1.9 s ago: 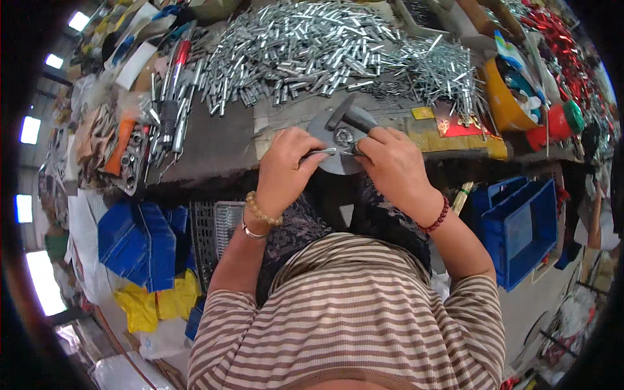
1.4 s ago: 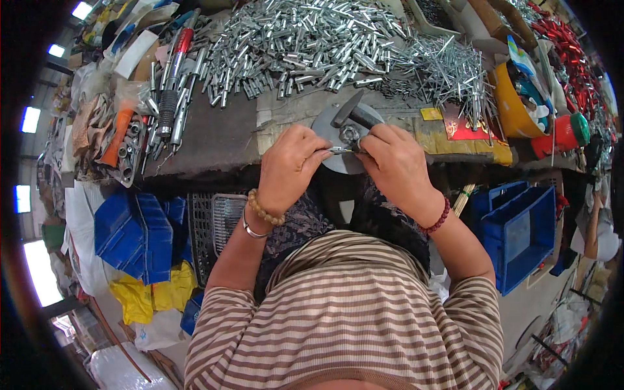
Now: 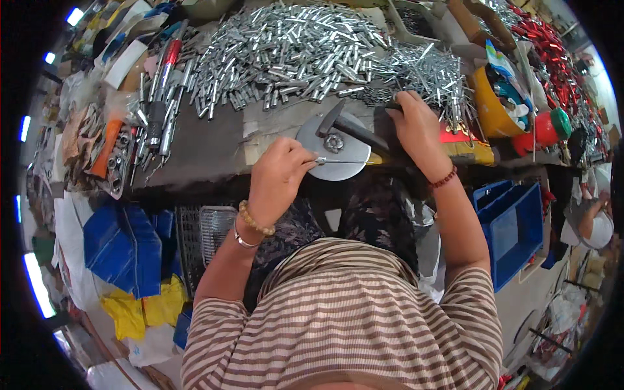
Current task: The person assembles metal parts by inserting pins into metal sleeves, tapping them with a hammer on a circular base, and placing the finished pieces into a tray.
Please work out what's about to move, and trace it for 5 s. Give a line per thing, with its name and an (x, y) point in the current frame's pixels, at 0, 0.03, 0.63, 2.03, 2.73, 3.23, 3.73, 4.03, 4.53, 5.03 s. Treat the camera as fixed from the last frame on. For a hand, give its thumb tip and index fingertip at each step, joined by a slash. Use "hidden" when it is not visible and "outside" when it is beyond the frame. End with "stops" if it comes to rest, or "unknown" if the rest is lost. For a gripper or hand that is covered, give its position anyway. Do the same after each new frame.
hammer with dark handle: (353, 129) (353, 129) (353, 129) (345, 120) (348, 149) (361, 141) (345, 134) (327, 128) (354, 135) (354, 135)
silver metal sleeve: (320, 161) (319, 161) (323, 157) (300, 152) (318, 159) (324, 156) (306, 156) (297, 158) (319, 161) (299, 173)
thin metal pin: (346, 162) (346, 162) (333, 158) hidden (343, 161) (349, 159) (327, 158) (311, 157) (338, 184) (313, 202)
left hand: (307, 164)/(309, 156) (308, 163)/(309, 155) (315, 164)/(314, 158) (289, 158)/(291, 153) (306, 163)/(308, 156) (313, 164)/(313, 156) (296, 159)/(293, 158) (286, 161)/(287, 156) (302, 174)/(300, 155) (300, 190)/(281, 166)
right hand: (388, 111)/(394, 104) (388, 111)/(394, 103) (335, 153)/(337, 135) (318, 158)/(318, 144) (374, 176)/(371, 155) (378, 168)/(371, 157) (354, 158)/(350, 140) (332, 162)/(333, 153) (349, 198)/(359, 189) (322, 218)/(326, 210)

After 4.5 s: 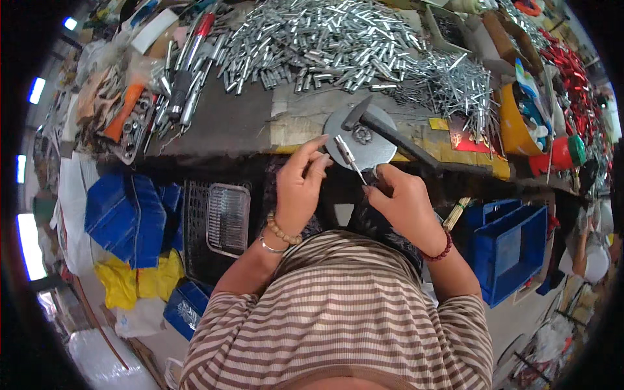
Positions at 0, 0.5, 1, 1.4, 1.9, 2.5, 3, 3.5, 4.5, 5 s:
silver metal sleeve: (344, 149) (322, 158) hidden hidden hidden hidden hidden hidden hidden hidden
thin metal pin: (360, 175) (332, 189) hidden hidden hidden hidden hidden hidden hidden hidden
silver metal sleeve: hidden hidden hidden hidden hidden hidden (278, 118) (352, 134) (344, 142) (342, 145)
thin metal pin: hidden hidden hidden hidden hidden hidden hidden (392, 130) (362, 147) (360, 149)
left hand: (326, 159)/(326, 140) (321, 174)/(304, 148) (229, 238)/(223, 235) (225, 243)/(218, 244) (184, 204)/(185, 205) (297, 91)/(294, 78) (281, 123)/(284, 109) (338, 146)/(350, 131) (331, 146)/(332, 137) (329, 148)/(331, 139)
right hand: (369, 190)/(380, 183) (338, 207)/(344, 199) (335, 210)/(331, 193) (331, 212)/(327, 200) (330, 212)/(331, 201) (344, 206)/(350, 194) (453, 125)/(459, 121) (411, 134)/(419, 131) (380, 157)/(384, 150) (380, 156)/(382, 149)

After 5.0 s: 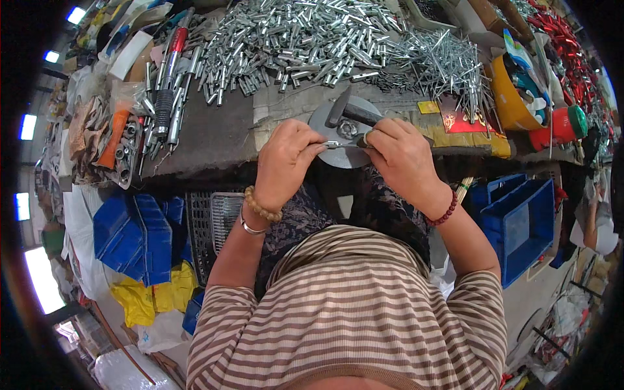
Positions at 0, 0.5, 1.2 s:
right hand: (371, 150)/(372, 144) (373, 151)/(364, 145) (406, 96)/(411, 90)

